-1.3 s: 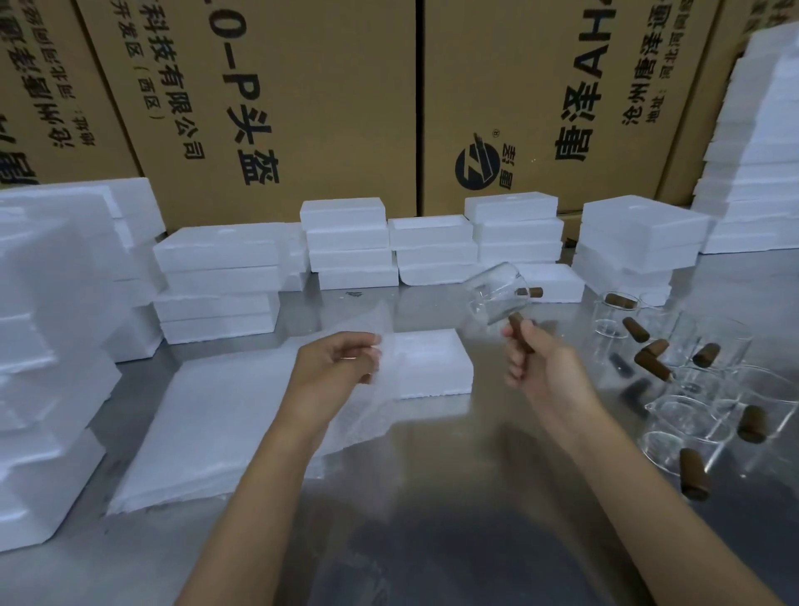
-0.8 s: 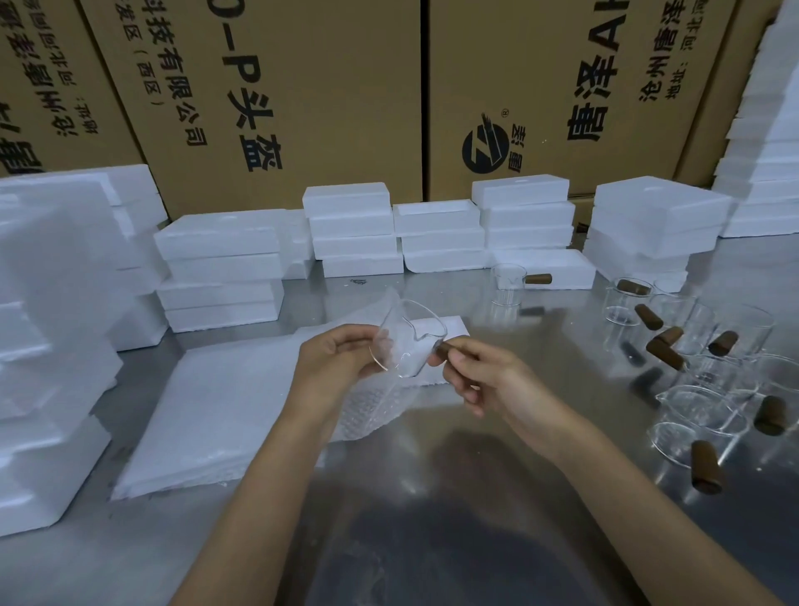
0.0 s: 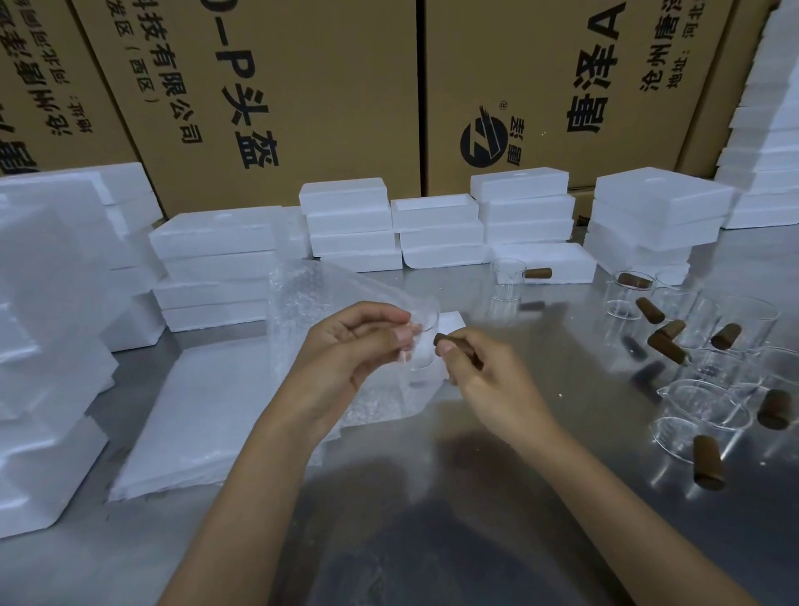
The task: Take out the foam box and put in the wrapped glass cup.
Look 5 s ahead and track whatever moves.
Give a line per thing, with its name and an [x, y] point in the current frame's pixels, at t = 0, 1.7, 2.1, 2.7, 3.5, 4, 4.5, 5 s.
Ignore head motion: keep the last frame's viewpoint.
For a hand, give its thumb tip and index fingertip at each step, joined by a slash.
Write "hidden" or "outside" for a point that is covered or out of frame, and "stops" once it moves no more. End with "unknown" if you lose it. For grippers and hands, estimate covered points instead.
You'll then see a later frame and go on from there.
glass cup with wooden handle: [409, 340] [408, 348] [392, 341] [435, 353] [440, 397] [431, 406] [446, 404] [448, 397]
bubble wrap bag: [350, 337] [414, 354] [409, 348] [451, 337] [449, 372] [431, 398] [450, 402] [461, 390]
left hand: [407, 335]/[408, 318] [426, 322]/[431, 316] [402, 312]/[395, 300] [441, 331]/[450, 315] [435, 385]/[422, 374] [425, 376]/[427, 363] [429, 381]/[415, 413] [464, 399]/[454, 405]
right hand: [440, 340]/[437, 357] [416, 364]/[399, 353] [461, 327]/[440, 328] [461, 324]/[455, 312] [458, 350]/[465, 325] [453, 364]/[437, 384] [474, 354]/[453, 385] [491, 336]/[465, 356]

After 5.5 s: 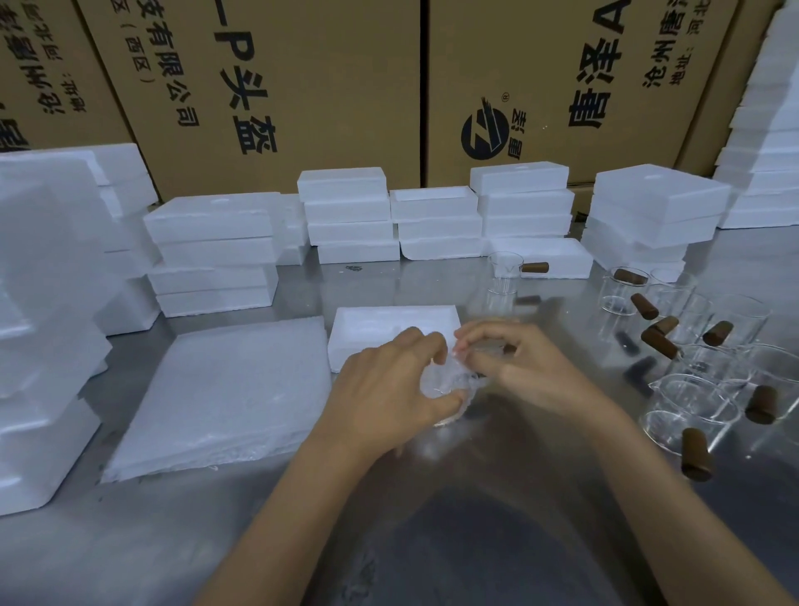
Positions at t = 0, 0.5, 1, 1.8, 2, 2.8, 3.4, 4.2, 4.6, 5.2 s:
glass cup with wooden handle: [443, 387] [441, 384] [357, 295] [400, 339] [400, 339] [398, 338] [398, 338] [398, 338] hidden hidden
bubble wrap bag: [446, 385] [453, 380] [365, 290] [409, 337] [409, 337] [404, 335] [404, 335] [404, 335] hidden hidden
white foam box base: [393, 331] [393, 331] [402, 340] [434, 364] [434, 364] [426, 376] stops
white foam box lid: [342, 184] [342, 184] [342, 184] [342, 184] [342, 184] [342, 184] [347, 178] [375, 183] [423, 309] [433, 326]
left hand: [470, 388]/[439, 368] [465, 403]/[446, 389] [376, 310]/[353, 272] [405, 352]/[413, 313] [409, 349]/[415, 311] [402, 251]/[397, 224] [363, 208]/[355, 176] [395, 199]/[395, 170] [452, 336]/[455, 302] [452, 366]/[457, 333]
right hand: [464, 356]/[456, 358] [492, 307]/[456, 320] [445, 369]/[440, 342] [466, 372]/[483, 365] [468, 372]/[485, 366] [505, 310]/[498, 316] [508, 310]/[503, 310] [504, 315]/[493, 320] [513, 315]/[492, 325] [510, 310]/[488, 323]

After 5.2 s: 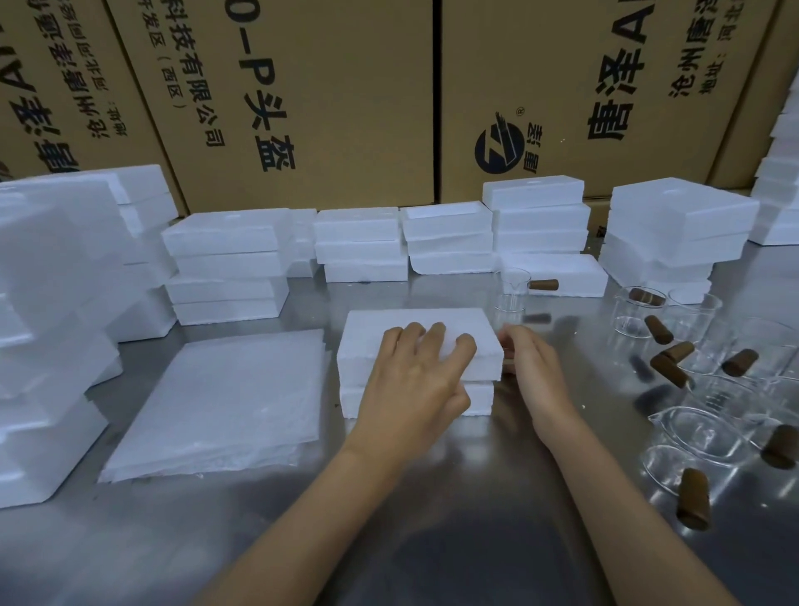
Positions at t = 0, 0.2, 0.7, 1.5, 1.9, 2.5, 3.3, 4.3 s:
white foam box base: [418, 397] [418, 397] [418, 397] [418, 397] [418, 397] [420, 397] [425, 393] [434, 356]
white foam box lid: [419, 345] [423, 350] [419, 349] [421, 348] [416, 346] [420, 346] [422, 342] [442, 314]
left hand: [440, 386]/[447, 353] [442, 393]/[447, 359] [445, 397]/[447, 360] [374, 334]/[354, 318] [368, 329]/[349, 314] [369, 329]/[365, 314] [373, 332]/[380, 327] [298, 320]/[282, 279]
right hand: [507, 330]/[485, 343] [495, 317]/[477, 326] [477, 329]/[474, 327] [474, 328]/[469, 326] [472, 329]/[465, 324] [474, 326]/[477, 324] [475, 327]/[483, 345] [494, 316]/[481, 317]

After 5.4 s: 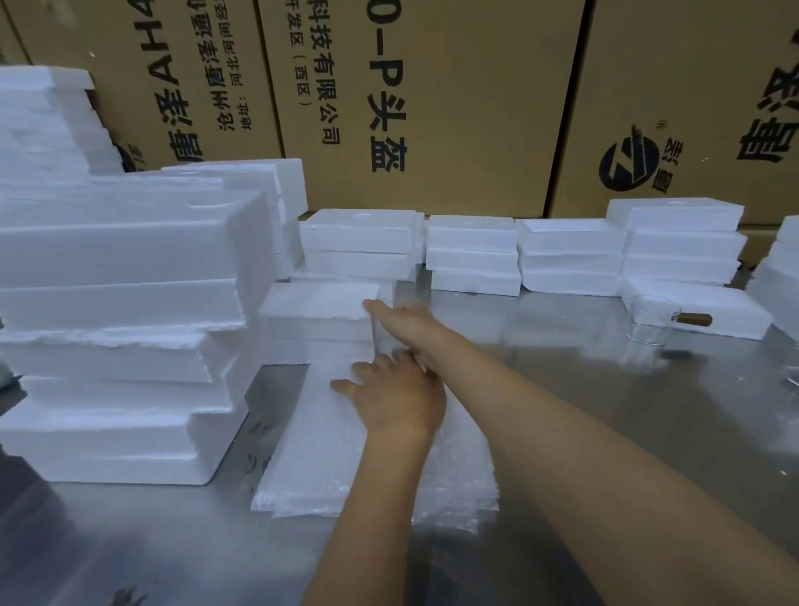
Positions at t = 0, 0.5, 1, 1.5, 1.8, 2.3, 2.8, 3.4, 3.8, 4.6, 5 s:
white foam box base: [571, 236] [571, 236] [571, 236] [590, 232] [610, 236] [632, 373] [667, 371] [697, 394] stops
glass cup with wooden handle: [650, 319] [650, 319] [650, 319] [650, 319] [650, 319] [650, 319] [650, 323] [633, 282] [544, 338] [558, 369] [557, 365]
bubble wrap bag: hidden hidden hidden hidden hidden [358, 426] [358, 426] [367, 432] [447, 400] [573, 401] [584, 405]
left hand: [425, 367]/[401, 362] [457, 351]/[447, 334] [542, 260]/[531, 230] [549, 238]/[546, 232] [554, 237]/[549, 230] [540, 378]/[549, 370] [527, 371]/[553, 352] [453, 407]/[436, 411] [474, 354]/[480, 369] [555, 335]/[580, 322] [554, 337]/[542, 328]
right hand: [366, 298]/[384, 317] [569, 387]/[571, 378] [583, 376]/[582, 385] [595, 367]/[584, 379] [621, 356]/[609, 356] [712, 338]/[730, 309] [680, 327]/[681, 328] [667, 306]/[642, 318] [584, 375]/[557, 381] [598, 394]/[587, 404] [595, 433]/[594, 428]

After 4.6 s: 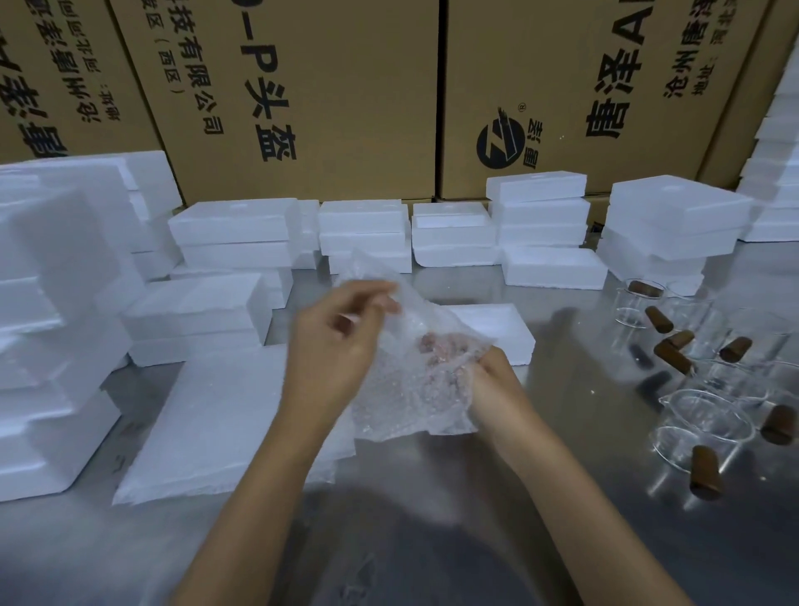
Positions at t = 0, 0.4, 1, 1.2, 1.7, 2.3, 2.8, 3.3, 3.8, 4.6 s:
glass cup with wooden handle: [406, 331] [401, 328] [381, 334] [344, 312] [423, 351] [435, 400] [425, 403] [433, 398] [435, 390] [407, 328]
bubble wrap bag: [406, 356] [426, 359] [412, 350] [382, 331] [453, 326] [441, 366] [427, 388] [438, 391] [446, 386] [414, 326]
left hand: [380, 300]/[397, 286] [381, 302]/[388, 296] [396, 323]/[383, 309] [360, 306]/[357, 288] [424, 346]/[423, 318] [439, 372]/[437, 350] [424, 371]/[422, 355] [446, 381]/[431, 405] [464, 416]/[438, 395] [439, 342]/[400, 293]
right hand: [439, 349]/[425, 358] [438, 382]/[429, 377] [427, 350]/[410, 341] [510, 357]/[490, 331] [468, 326]/[456, 333] [453, 350]/[476, 352] [456, 357]/[438, 382] [475, 339]/[437, 352] [499, 332]/[463, 360] [494, 361]/[499, 329]

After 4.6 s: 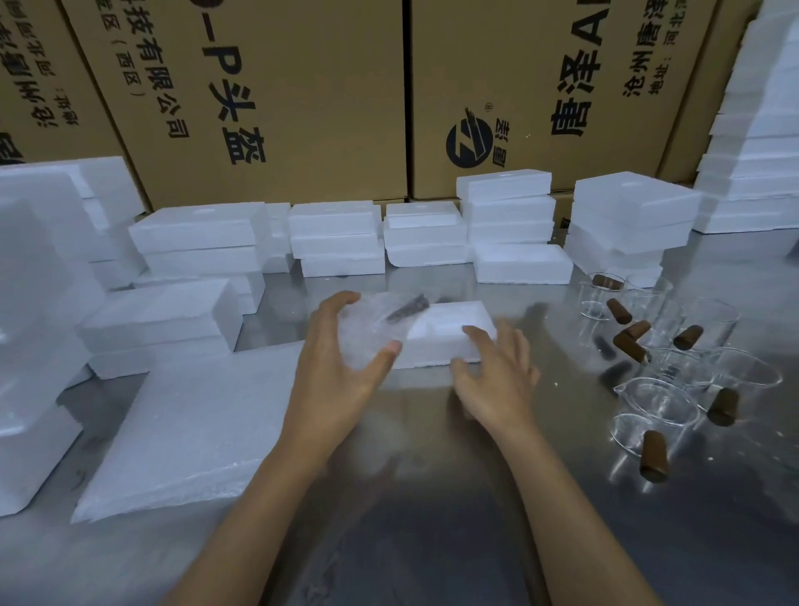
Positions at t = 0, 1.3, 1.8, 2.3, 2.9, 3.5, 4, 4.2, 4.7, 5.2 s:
white foam box base: [437, 332] [421, 355] [411, 355] [411, 355] [411, 355] [411, 355] [411, 355] [411, 364] [406, 362] [400, 342]
bubble wrap bag: [377, 327] [394, 324] [394, 324] [394, 324] [394, 324] hidden hidden hidden hidden hidden
white foam box lid: [333, 217] [333, 217] [334, 221] [342, 224] [394, 259] [405, 324] [408, 320] [405, 318] [402, 316] [408, 298]
left hand: [401, 342]/[361, 295] [396, 289]/[387, 269] [338, 245]/[330, 203] [337, 244]/[338, 213] [407, 289]/[421, 249] [418, 360]/[437, 318] [407, 347]/[392, 298] [393, 352]/[358, 299] [387, 355]/[357, 298] [377, 336]/[349, 259]
right hand: [462, 358]/[466, 327] [466, 344]/[463, 353] [466, 337]/[467, 321] [468, 336]/[470, 324] [474, 330]/[473, 324] [484, 323]/[471, 326] [456, 317]/[459, 313] [458, 314]/[460, 310] [456, 317]/[450, 307] [459, 321]/[446, 310]

